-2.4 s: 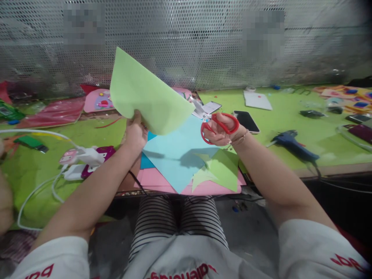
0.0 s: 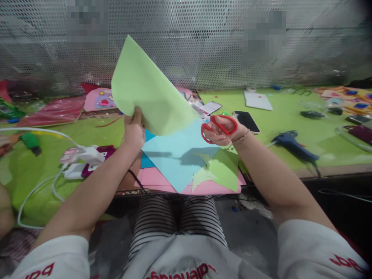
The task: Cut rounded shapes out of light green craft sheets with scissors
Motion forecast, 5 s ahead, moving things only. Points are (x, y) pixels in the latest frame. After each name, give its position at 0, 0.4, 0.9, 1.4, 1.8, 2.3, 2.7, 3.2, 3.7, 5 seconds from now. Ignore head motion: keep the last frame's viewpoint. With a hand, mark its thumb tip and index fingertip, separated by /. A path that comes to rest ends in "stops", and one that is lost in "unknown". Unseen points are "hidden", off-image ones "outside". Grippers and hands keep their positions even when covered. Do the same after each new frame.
red-handled scissors: (210, 122) (209, 123) (209, 123) (209, 124) (208, 121) (210, 122) (210, 122) (210, 120) (217, 104) (211, 103)
rounded light green sheet: (148, 91) (152, 93) (151, 92) (151, 92) (153, 94) (154, 96) (150, 93) (156, 101) (152, 101) (155, 102)
left hand: (138, 105)/(141, 102) (142, 107)/(139, 100) (141, 107)/(138, 99) (141, 106)/(139, 101) (144, 108)/(143, 103) (144, 107)/(145, 104) (142, 105)/(142, 100) (143, 107)/(143, 106) (139, 107)/(139, 108) (144, 107)/(142, 111)
right hand: (214, 118)/(218, 135) (214, 117)/(216, 136) (213, 118)/(214, 138) (211, 118)/(213, 136) (215, 115)/(215, 134) (218, 116)/(216, 137) (216, 112)/(215, 135) (219, 112)/(213, 134) (199, 115)/(204, 109) (195, 115)/(200, 112)

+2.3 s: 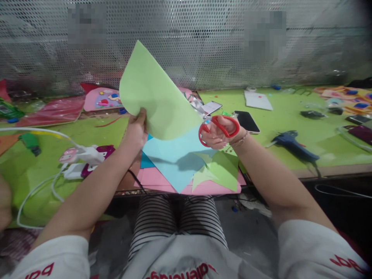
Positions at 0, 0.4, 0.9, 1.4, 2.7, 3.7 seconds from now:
red-handled scissors: (210, 122) (210, 122) (210, 120) (217, 103) (211, 103) (211, 106)
rounded light green sheet: (154, 96) (150, 93) (155, 101) (152, 101) (155, 102) (163, 107)
left hand: (144, 107)/(144, 104) (142, 105)/(141, 100) (142, 107)/(143, 106) (139, 107)/(139, 108) (143, 107)/(142, 110) (151, 110)/(150, 112)
right hand: (217, 116)/(216, 137) (216, 112)/(215, 135) (219, 112)/(212, 134) (199, 115)/(204, 109) (194, 115)/(200, 112) (197, 117)/(200, 113)

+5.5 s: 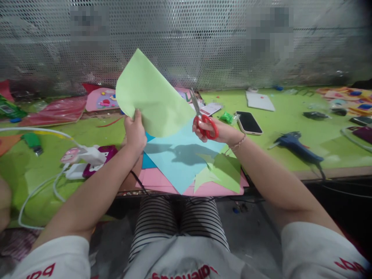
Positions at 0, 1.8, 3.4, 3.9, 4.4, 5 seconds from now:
red-handled scissors: (201, 119) (211, 122) (213, 120) stops
rounded light green sheet: (151, 98) (161, 99) (166, 103) (170, 105) (173, 107) (178, 113)
left hand: (136, 108)/(136, 110) (148, 110)/(148, 107) (152, 112)/(152, 108) unknown
right hand: (197, 123)/(195, 131) (214, 116)/(214, 136) (214, 114)/(214, 136) (218, 110)/(214, 135) (209, 115)/(210, 133) (221, 106)/(212, 132)

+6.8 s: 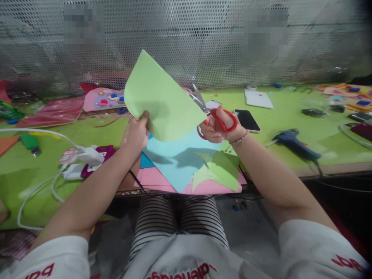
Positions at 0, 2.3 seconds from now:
rounded light green sheet: (160, 102) (172, 114)
left hand: (148, 107)/(148, 109) (155, 114)/(153, 118)

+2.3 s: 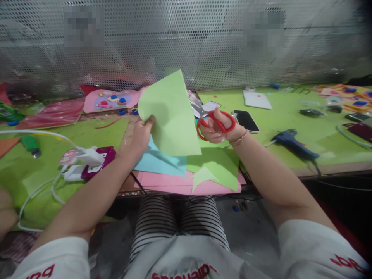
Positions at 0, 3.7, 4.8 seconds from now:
red-handled scissors: (208, 118) (224, 96) (193, 128)
rounded light green sheet: (172, 115) hidden (172, 135)
right hand: (216, 106)/(212, 131) (219, 89)/(214, 108) (190, 140)/(196, 128)

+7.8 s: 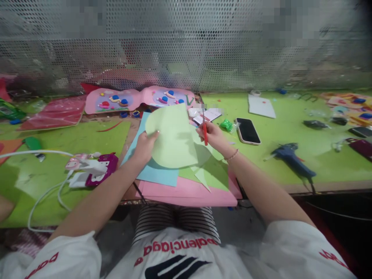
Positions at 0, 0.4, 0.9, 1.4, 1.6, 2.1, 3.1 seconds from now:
red-handled scissors: (205, 128) (203, 135) (202, 135) (202, 135) (203, 134) (205, 135) (209, 135)
rounded light green sheet: (171, 136) (171, 137) (173, 141) (174, 143) (174, 144) (174, 146) (175, 151)
left hand: (162, 131)/(159, 128) (159, 129)/(158, 129) (160, 131)/(159, 130) (162, 132)/(160, 131) (163, 131)/(160, 133) (163, 133)/(160, 135) (167, 137)/(165, 141)
right hand: (192, 130)/(200, 132) (191, 135)/(201, 140) (191, 133)/(202, 141) (193, 132)/(201, 142) (193, 131)/(202, 142) (195, 133)/(206, 143) (199, 136)/(205, 144)

